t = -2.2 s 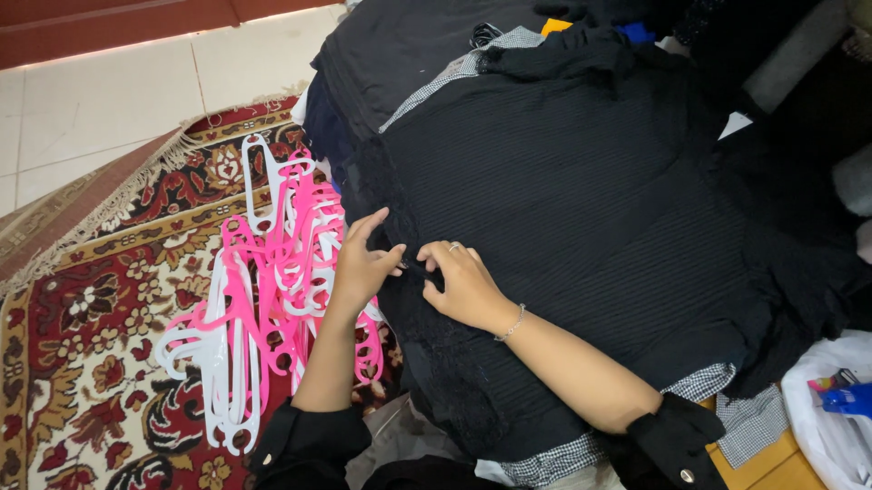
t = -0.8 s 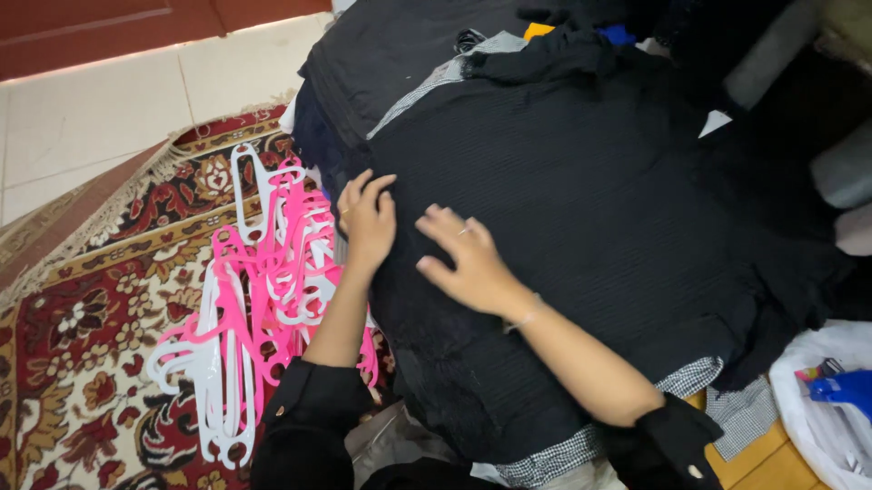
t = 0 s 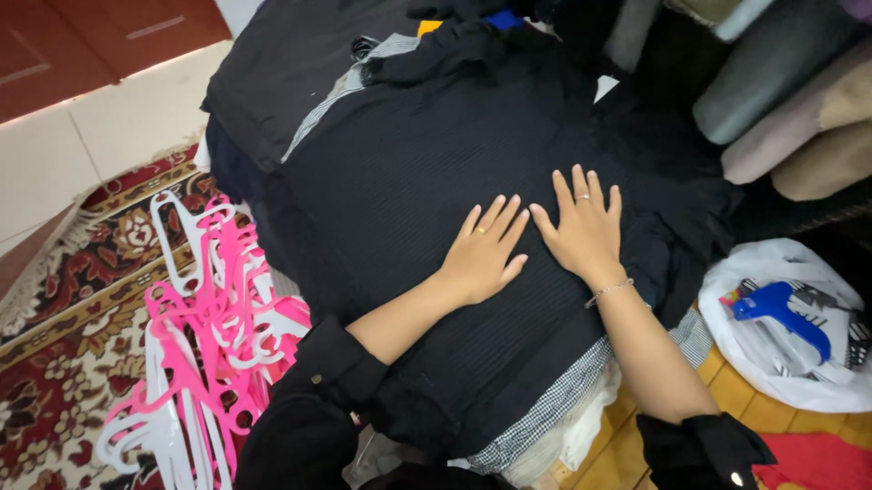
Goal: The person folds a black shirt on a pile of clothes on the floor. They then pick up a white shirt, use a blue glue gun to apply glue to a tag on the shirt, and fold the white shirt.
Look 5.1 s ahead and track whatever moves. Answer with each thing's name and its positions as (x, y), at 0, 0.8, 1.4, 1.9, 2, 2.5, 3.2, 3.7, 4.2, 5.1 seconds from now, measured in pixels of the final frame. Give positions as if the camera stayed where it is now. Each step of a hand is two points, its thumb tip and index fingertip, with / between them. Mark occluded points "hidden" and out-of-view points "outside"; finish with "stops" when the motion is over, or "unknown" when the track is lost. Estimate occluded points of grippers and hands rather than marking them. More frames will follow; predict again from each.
left hand: (523, 259)/(526, 215) (461, 424)/(478, 337) (440, 335)/(461, 285) (631, 322)/(674, 301) (669, 352)/(711, 339) outside outside outside outside (839, 443)/outside
right hand: (532, 206)/(556, 174) (535, 208)/(559, 174) (572, 197)/(580, 172) (742, 277)/(752, 257) (776, 306)/(792, 287) outside outside outside outside outside

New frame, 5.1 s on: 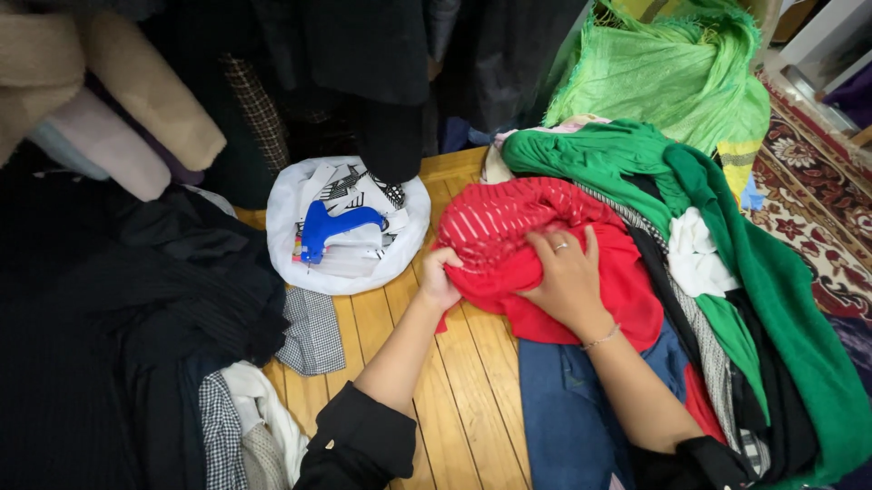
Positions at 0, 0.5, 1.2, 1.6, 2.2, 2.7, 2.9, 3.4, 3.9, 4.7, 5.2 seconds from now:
red striped garment: (531, 245) (532, 248) (526, 312) (592, 290) (628, 291) (619, 335) (588, 321) stops
white shirt: (699, 255) (699, 255) (699, 255) (710, 274) (762, 252) (735, 230) (675, 236) (542, 204) (363, 266) (232, 368) (303, 306)
left hand: (458, 261)/(471, 234) (449, 268)/(462, 248) (460, 336)/(466, 299) (646, 346)/(636, 304) (742, 365)/(700, 355) (643, 270)/(628, 219) (604, 242)/(576, 202) (475, 175)/(464, 167) (281, 222)/(266, 217) (218, 349)/(189, 312) (186, 319)/(157, 292)
right hand: (513, 292)/(527, 236) (490, 292)/(514, 271) (525, 287)/(527, 278) (695, 259)/(700, 244) (797, 224)/(785, 207) (622, 187)/(610, 178) (571, 205)/(563, 190) (614, 231)/(617, 204) (422, 230)/(413, 217) (287, 356)/(276, 317) (488, 241)/(492, 225)

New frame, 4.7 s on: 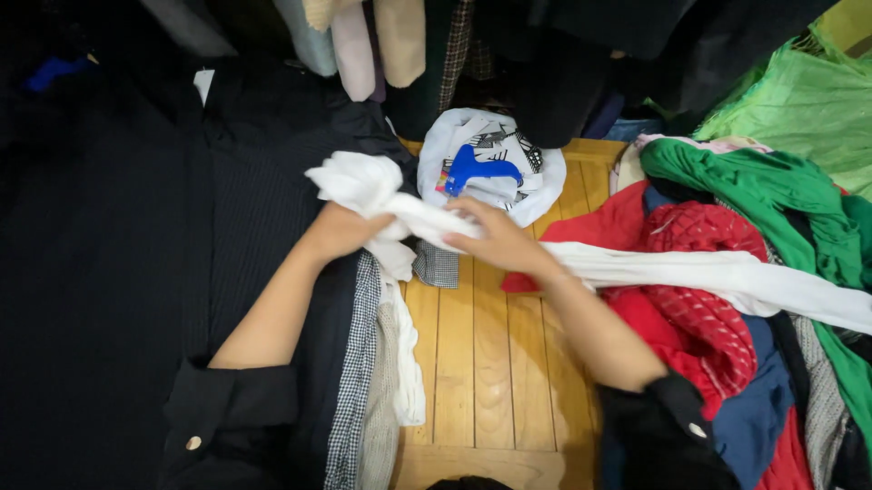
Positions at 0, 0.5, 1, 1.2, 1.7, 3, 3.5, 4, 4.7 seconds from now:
white shirt: (429, 220) (481, 197) (437, 252) (458, 239) (480, 248) (537, 244) (500, 287) (467, 264) (498, 231)
left hand: (394, 218)/(372, 187) (386, 184)/(359, 162) (388, 197)/(367, 179) (364, 165)/(354, 160) (369, 160)/(355, 160) (454, 236)/(440, 231) (489, 269)/(512, 215) (428, 201)/(435, 194) (345, 165)/(352, 122)
right hand: (445, 239)/(443, 208) (630, 207)/(634, 197) (457, 252)/(444, 211) (509, 222)/(499, 172) (583, 208)/(582, 195) (604, 179)/(602, 169) (494, 270)/(500, 248) (493, 259)/(489, 241) (568, 232)/(551, 235)

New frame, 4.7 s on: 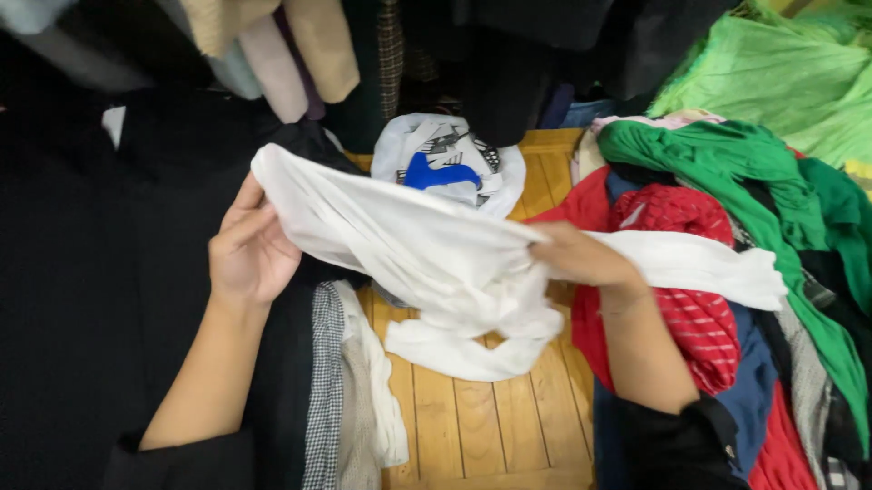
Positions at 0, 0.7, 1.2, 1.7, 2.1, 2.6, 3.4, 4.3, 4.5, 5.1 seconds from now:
white shirt: (450, 261) (431, 270) (483, 256) (390, 266) (453, 291) (459, 303) stops
blue tagging gun: (436, 174) (436, 174) (436, 174) (436, 174) (436, 174) (436, 174) (501, 176) (545, 174) stops
left hand: (272, 209)/(274, 160) (234, 211)/(218, 172) (325, 248)/(321, 249) (131, 178)/(112, 185) (333, 246)/(320, 240) (420, 210)/(408, 204) (457, 185)/(455, 168) (474, 214)/(473, 194) (474, 215)/(475, 194) (455, 168)/(455, 158)
right hand: (528, 246)/(511, 250) (557, 195)/(557, 201) (651, 158)/(650, 160) (546, 215)/(536, 202) (582, 227)/(589, 230) (477, 214)/(470, 192) (507, 174)/(513, 191) (526, 176)/(517, 166) (522, 177)/(513, 170) (527, 165)/(509, 163)

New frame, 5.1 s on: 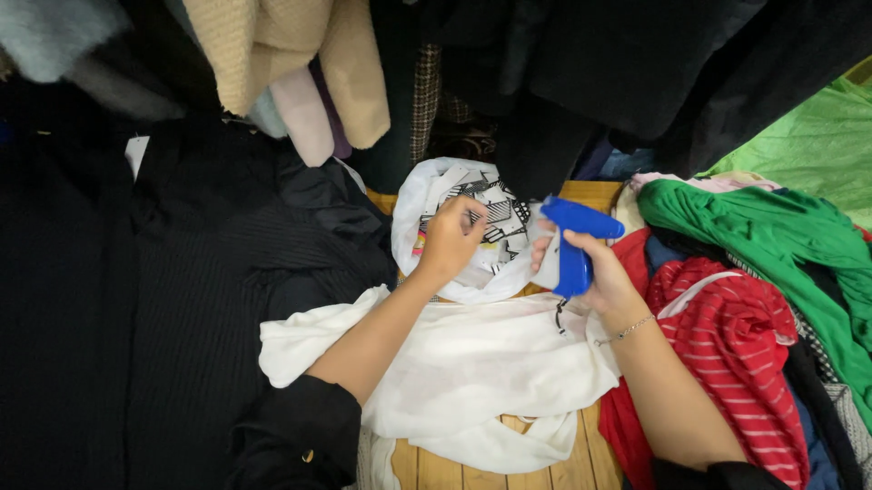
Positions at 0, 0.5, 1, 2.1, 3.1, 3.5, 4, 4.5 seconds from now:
white shirt: (477, 370) (477, 370) (477, 370) (485, 370) (466, 347) (461, 356) stops
blue tagging gun: (575, 234) (554, 252) (547, 255) (597, 246) (618, 248) (566, 262) (562, 268) (529, 288)
black-and-white paper tag: (493, 214) (499, 229) (498, 251) (557, 232) (575, 243) (525, 256) (520, 257) (491, 282)
left hand: (483, 223)/(483, 214) (491, 231)/(493, 209) (499, 237)/(510, 219) (528, 288)/(526, 287) (483, 257)/(489, 257) (453, 272)/(468, 272) (459, 273)/(476, 247) (465, 271)/(481, 244)
right hand: (563, 231)/(541, 223) (518, 258)/(520, 250) (518, 268)/(520, 266) (559, 251)/(566, 242) (587, 256)/(585, 236) (543, 277)/(537, 264) (532, 288)/(533, 253) (512, 300)/(495, 277)

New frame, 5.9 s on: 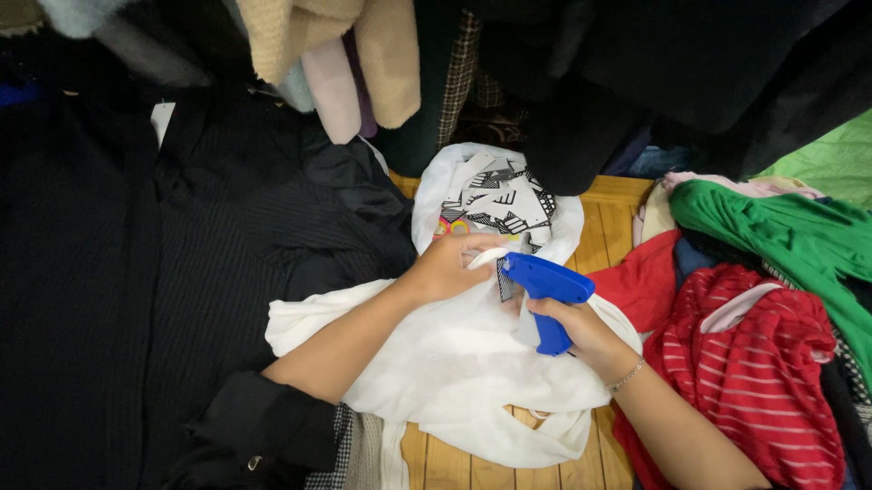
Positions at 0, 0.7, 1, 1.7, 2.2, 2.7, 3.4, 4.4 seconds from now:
blue tagging gun: (548, 289) (551, 287) (546, 292) (544, 297) (543, 296) (543, 295) (543, 292) (559, 275)
black-and-white paper tag: (505, 282) (499, 283) (497, 287) hidden hidden hidden (496, 286) (490, 265)
left hand: (490, 269)/(509, 237) (489, 268)/(501, 237) (492, 274)/(508, 241) (491, 277)/(519, 249) (491, 277)/(519, 249) (492, 275)/(517, 251) (491, 268)/(522, 244) (478, 248)/(498, 219)
right hand: (517, 300)/(514, 285) (523, 291)/(519, 278) (522, 302)/(509, 303) (517, 301)/(506, 318) (518, 300)/(510, 326) (517, 299)/(521, 325) (518, 295)/(524, 320) (531, 277)/(535, 300)

